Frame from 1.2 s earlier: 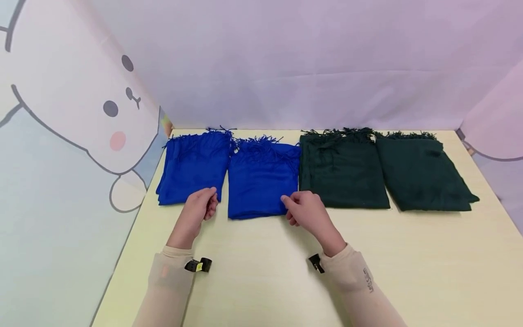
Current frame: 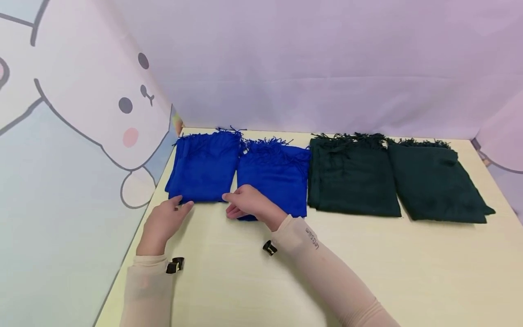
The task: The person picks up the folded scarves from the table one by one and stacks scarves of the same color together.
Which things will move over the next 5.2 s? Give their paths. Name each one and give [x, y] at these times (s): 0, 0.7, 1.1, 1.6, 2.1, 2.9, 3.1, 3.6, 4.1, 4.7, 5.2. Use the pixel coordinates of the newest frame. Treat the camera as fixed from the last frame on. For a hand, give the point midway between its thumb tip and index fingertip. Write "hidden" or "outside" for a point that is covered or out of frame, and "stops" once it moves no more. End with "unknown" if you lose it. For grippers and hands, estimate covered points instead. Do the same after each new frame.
folded blue fringed scarf: [204, 167] [204, 166] [205, 165] [205, 163] [206, 163] [207, 162] [207, 162] [194, 168] [185, 167] [208, 141] [248, 128]
left hand: [183, 200] [184, 199] [201, 200] [182, 188] [184, 187] [182, 177] [181, 177] [168, 170] [155, 166] [172, 137] [218, 117]
right hand: [223, 201] [213, 195] [210, 186] [208, 185] [210, 181] [219, 175] [218, 173] [214, 166] [211, 159] [234, 134] [273, 123]

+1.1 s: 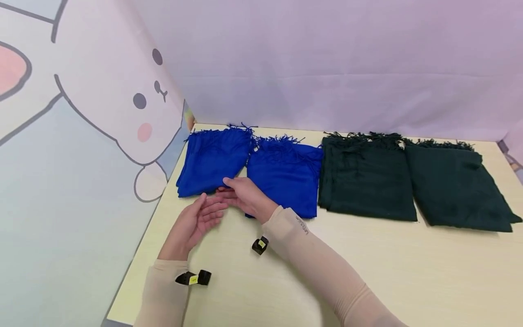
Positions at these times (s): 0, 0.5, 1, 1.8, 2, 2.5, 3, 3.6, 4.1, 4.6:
folded blue fringed scarf: [215, 162] [216, 159] [217, 160] [218, 159] [218, 158] [206, 164] [196, 164] [219, 138] [259, 126] [281, 107]
left hand: [210, 196] [193, 184] [194, 183] [193, 173] [191, 173] [179, 167] [166, 162] [183, 133] [229, 115] [250, 98]
right hand: [220, 183] [218, 182] [220, 178] [229, 172] [228, 171] [224, 164] [221, 156] [244, 131] [284, 121] [304, 105]

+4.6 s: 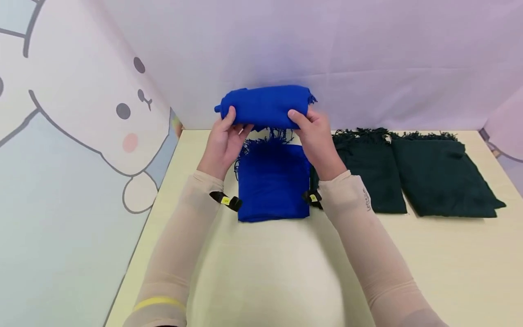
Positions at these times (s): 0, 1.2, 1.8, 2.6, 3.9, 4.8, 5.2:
folded blue fringed scarf: [266, 109] [271, 166] [272, 173] stops
left hand: [234, 102] [245, 176] [243, 193] [242, 198] [251, 202] [338, 207] [336, 201]
right hand: [289, 106] [293, 184] [296, 203] [300, 210] [336, 206] [410, 205] [400, 199]

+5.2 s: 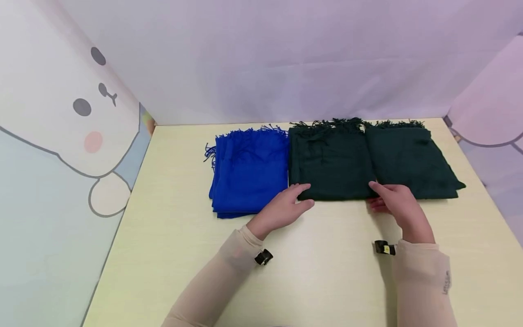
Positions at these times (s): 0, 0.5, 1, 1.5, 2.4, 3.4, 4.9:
folded dark green fringed scarf: [332, 162] [333, 159] [336, 156] [338, 155] [335, 161] [338, 170] [340, 174]
left hand: [314, 193] [339, 206] [319, 186] [309, 176] [315, 183] [312, 195] [327, 209]
right hand: [374, 188] [370, 175] [377, 173] [379, 174] [380, 187] [379, 200] [458, 198]

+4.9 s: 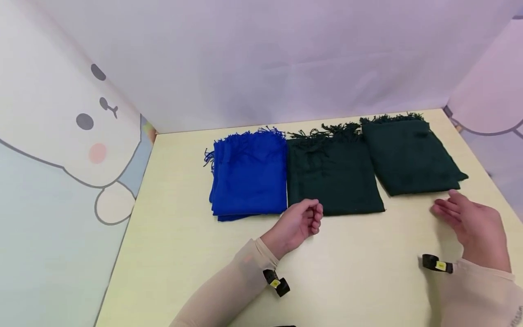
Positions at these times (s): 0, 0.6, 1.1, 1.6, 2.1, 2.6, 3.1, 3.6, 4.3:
folded dark green fringed scarf: [410, 155] [411, 156] [413, 156] [412, 155] [414, 155] [411, 155] [411, 153] [414, 158] [430, 163]
left hand: [322, 207] [329, 203] [358, 187] [391, 195] [397, 177] [398, 177] [403, 173] [401, 178] [404, 167]
right hand: [456, 191] [453, 180] [448, 174] [450, 162] [450, 166] [438, 181] [435, 173] [446, 169] [466, 166]

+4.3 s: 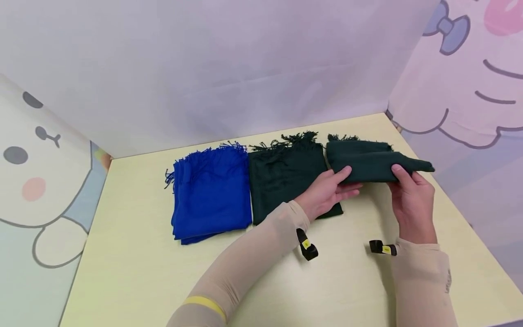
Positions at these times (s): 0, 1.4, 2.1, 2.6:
folded dark green fringed scarf: [370, 163] [395, 159] [368, 152] [348, 143]
left hand: [353, 168] [365, 159] [340, 150] [323, 138]
right hand: [402, 162] [424, 152] [394, 143] [369, 135]

